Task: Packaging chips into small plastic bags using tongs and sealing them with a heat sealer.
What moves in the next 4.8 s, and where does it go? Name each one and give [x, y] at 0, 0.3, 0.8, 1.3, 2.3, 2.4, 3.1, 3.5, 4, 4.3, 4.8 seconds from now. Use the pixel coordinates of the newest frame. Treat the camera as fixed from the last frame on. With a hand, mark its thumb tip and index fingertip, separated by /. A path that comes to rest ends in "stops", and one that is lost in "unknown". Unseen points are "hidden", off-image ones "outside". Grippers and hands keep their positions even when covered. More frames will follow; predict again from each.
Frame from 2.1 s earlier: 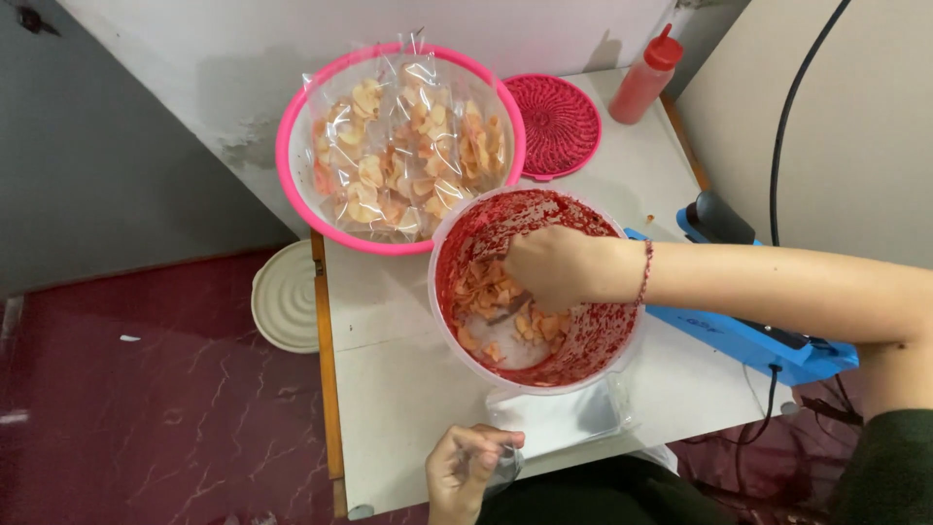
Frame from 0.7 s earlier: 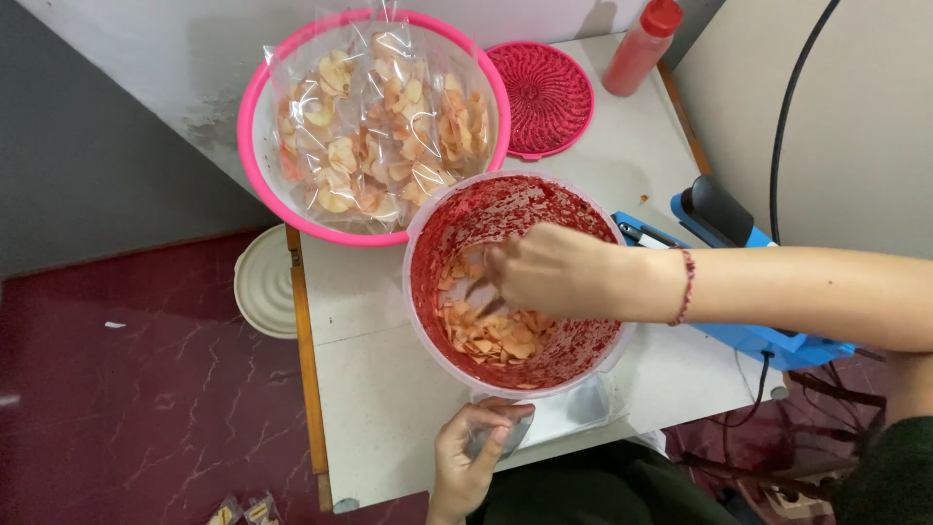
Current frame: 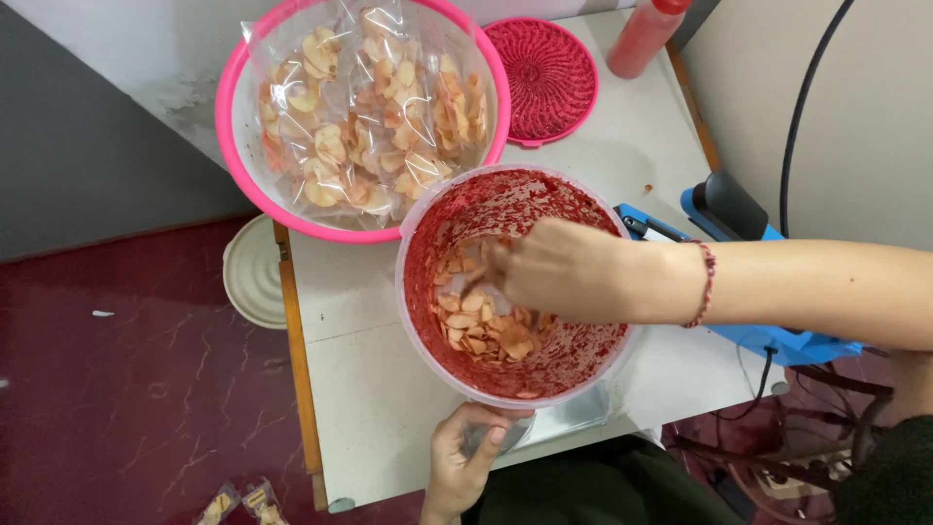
metal tongs: [484, 277] [486, 287] [482, 290] [470, 281] [608, 279] [635, 281] [665, 290] [587, 299] [511, 279] [503, 296] [500, 296]
small clear plastic bag: [496, 436] [495, 429] [492, 429] [492, 428] [540, 479] [547, 487] [532, 470] [500, 472] [472, 446] [480, 428] [486, 437]
pale yellow chip: hidden hidden hidden hidden [483, 295] [508, 296] hidden hidden hidden hidden hidden
left hand: [502, 426]/[507, 427] [506, 420]/[511, 398] [511, 413]/[513, 387] [508, 412]/[511, 389] [530, 465]/[522, 456] [536, 467]/[525, 456] [526, 459]/[507, 432] [490, 464]/[477, 444] [448, 436]/[444, 429] [464, 417]/[459, 411] [469, 429]/[466, 421]
right hand: [535, 276]/[499, 268] [516, 270]/[520, 269] [506, 278]/[526, 282] [509, 256]/[508, 265] [682, 302]/[631, 236] [716, 310]/[660, 245] [723, 313]/[674, 268] [630, 300]/[570, 264] [520, 253]/[523, 253] [547, 250]/[496, 269] [546, 260]/[516, 275]

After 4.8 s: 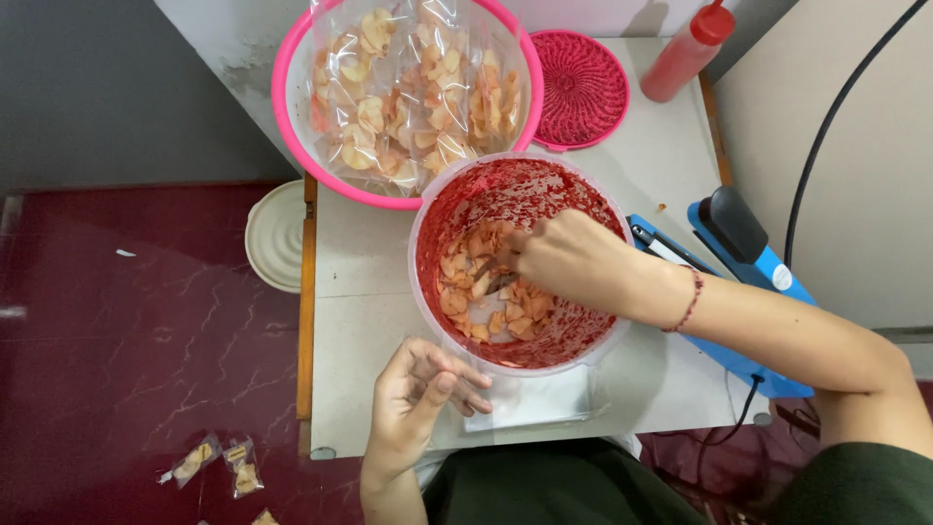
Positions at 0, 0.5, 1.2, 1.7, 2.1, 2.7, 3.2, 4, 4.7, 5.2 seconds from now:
metal tongs: [499, 274] [562, 257] [674, 273] [684, 306] [682, 320] [680, 332] [677, 341] [666, 337] [697, 350] [709, 323]
small clear plastic bag: [464, 388] [480, 415] [550, 433] [565, 424] [573, 428] [558, 427] [566, 441] [558, 445] [557, 445] [543, 413]
pale yellow chip: hidden [473, 267] [565, 243] [595, 286] [591, 312] [589, 329] [593, 347] [576, 346] [593, 378] [580, 339]
left hand: [450, 376]/[448, 374] [476, 404]/[472, 398] [558, 426]/[544, 414] [575, 429]/[559, 407] [594, 419]/[585, 398] [595, 420]/[579, 399] [588, 440]/[577, 409] [580, 450]/[573, 415] [587, 462]/[578, 420] [578, 425]/[565, 386]
right hand: [546, 247]/[517, 257] [631, 260]/[589, 235] [721, 316]/[715, 259] [740, 350]/[721, 290] [727, 354]/[699, 302] [727, 357]/[692, 311] [726, 362]/[690, 318] [710, 355]/[677, 312] [760, 365]/[708, 326] [779, 343]/[720, 297]

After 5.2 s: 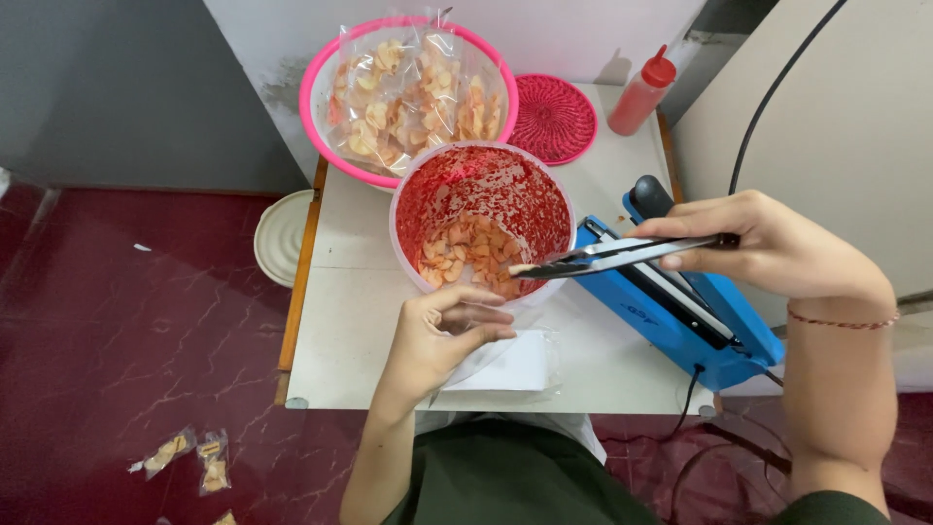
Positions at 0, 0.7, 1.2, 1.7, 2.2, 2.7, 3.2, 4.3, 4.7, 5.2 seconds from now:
metal tongs: [620, 255] [576, 266] [580, 262] [582, 260] [585, 267] [586, 258] [602, 214] [652, 200] [647, 203] [655, 194]
small clear plastic bag: [484, 324] [474, 315] [475, 312] [478, 310] [483, 322] [485, 317] [490, 297] [491, 291] [496, 306] [491, 304]
pale yellow chip: [520, 270] [494, 253] [499, 246] [499, 246] [506, 250] [508, 240] [518, 184] [522, 231] [500, 233] [465, 238]
left hand: [512, 333]/[504, 304] [498, 314]/[483, 288] [503, 313]/[486, 286] [511, 313]/[492, 285] [514, 322]/[500, 286] [516, 316]/[499, 276] [524, 273]/[515, 243] [526, 293]/[521, 255] [532, 305]/[529, 263] [529, 309]/[519, 257]
right hand: [670, 268]/[628, 235] [624, 288]/[594, 258] [626, 286]/[601, 249] [627, 286]/[601, 248] [631, 289]/[602, 250] [637, 281]/[609, 238] [642, 247]/[615, 202] [715, 210]/[670, 182] [700, 206]/[654, 182] [713, 200]/[663, 162]

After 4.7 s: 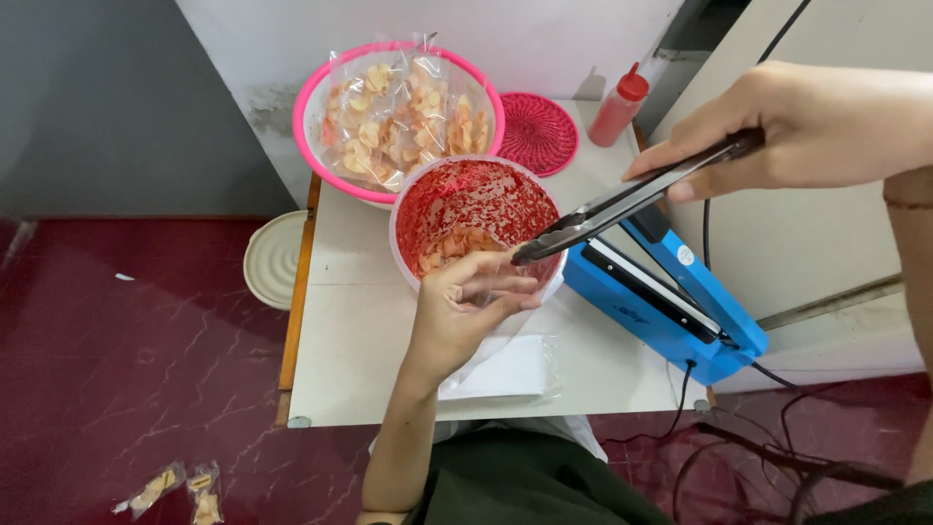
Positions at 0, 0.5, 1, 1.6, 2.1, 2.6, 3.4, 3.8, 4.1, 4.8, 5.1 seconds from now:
metal tongs: [630, 198] [637, 189] [530, 204] [475, 285] [472, 289] [477, 281] [463, 173] stops
small clear plastic bag: [496, 303] [490, 302] [421, 207] [424, 167] [431, 160] [444, 153] [465, 162] [477, 173] [479, 175] [448, 177] [441, 164]
pale yellow chip: [495, 235] [464, 238] [423, 243] [426, 203] [437, 210] [443, 206] hidden hidden hidden hidden [433, 204]
left hand: [530, 299]/[524, 261] [527, 304]/[514, 256] [433, 193]/[432, 173] [448, 163]/[441, 144] [458, 156]/[394, 124] [465, 152]/[458, 140] [475, 179]/[471, 163] [488, 193]/[481, 171] [483, 195]/[483, 178] [465, 181]/[463, 160] [454, 161]/[448, 148]
right hand: [678, 198]/[634, 180] [690, 192]/[642, 160] [561, 211]/[525, 182] [499, 273]/[501, 270] [502, 280]/[500, 271] [488, 282]/[498, 263] [493, 192]/[511, 167] [488, 193]/[499, 182] [485, 200]/[505, 192] [522, 131]/[529, 144] [559, 136]/[565, 80]

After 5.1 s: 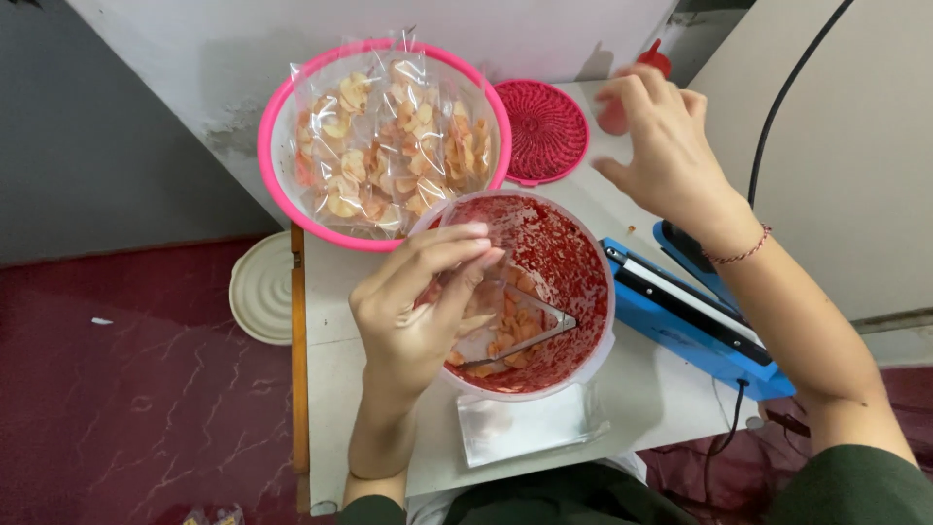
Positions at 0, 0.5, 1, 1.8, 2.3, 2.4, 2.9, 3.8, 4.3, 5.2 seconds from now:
metal tongs: [525, 324] [504, 338] [503, 285] [496, 297] [492, 292] [493, 292] [496, 287] [531, 270] [506, 267] [529, 268]
small clear plastic bag: [478, 268] [462, 260] [439, 253] [437, 246] [435, 248] [435, 248] [438, 249] [430, 257] [435, 252] [438, 253]
pale yellow chip: [475, 324] [471, 317] [458, 301] [456, 287] [459, 290] [460, 290] [460, 288] [455, 292] [457, 290] hidden
left hand: [494, 259]/[486, 248] [476, 240]/[471, 225] [457, 231]/[316, 161] [447, 242]/[429, 219] [456, 243]/[458, 225] [455, 244]/[460, 226] [455, 245]/[456, 224] [445, 241]/[450, 223] [454, 246]/[455, 228] [458, 249]/[457, 229]
right hand: [595, 164]/[601, 98] [535, 359]/[519, 297] [535, 287]/[541, 284] [530, 277]/[525, 287] [529, 273]/[529, 283] [529, 275]/[529, 287] [530, 272]/[538, 290] [586, 266]/[530, 259] [541, 277]/[541, 285] [569, 280]/[527, 253]

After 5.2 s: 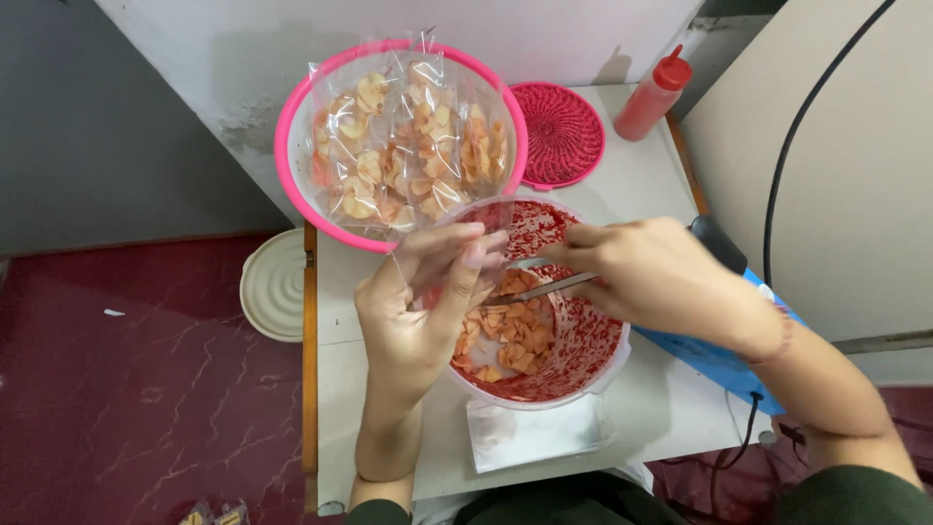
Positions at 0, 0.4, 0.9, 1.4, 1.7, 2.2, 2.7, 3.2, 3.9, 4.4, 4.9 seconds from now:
metal tongs: [551, 277] [629, 238] [666, 231] [656, 219] [655, 220] [660, 230] [662, 250] stops
small clear plastic bag: [459, 260] [471, 262] [499, 264] [523, 263] [532, 265] [544, 256] [544, 275] [547, 273] [538, 276] stops
pale yellow chip: hidden [521, 230] [575, 210] [582, 203] [582, 210] [580, 230] [581, 261] [584, 260] [578, 256] stops
left hand: [479, 256]/[478, 235] [491, 262]/[483, 242] [516, 276]/[507, 267] [547, 279]/[516, 281] [559, 280]/[528, 283] [567, 287]/[538, 285] [576, 305]/[554, 290] [577, 298]/[554, 289] [568, 305]/[545, 288] stops
right hand: [584, 287]/[542, 260] [671, 277]/[652, 212] [695, 277]/[693, 207] [677, 259]/[670, 195] [675, 258]/[662, 199] [681, 258]/[660, 207] [700, 266]/[668, 214] [705, 265]/[666, 218] [701, 262]/[668, 217] [702, 259]/[661, 220] [699, 261]/[657, 220]

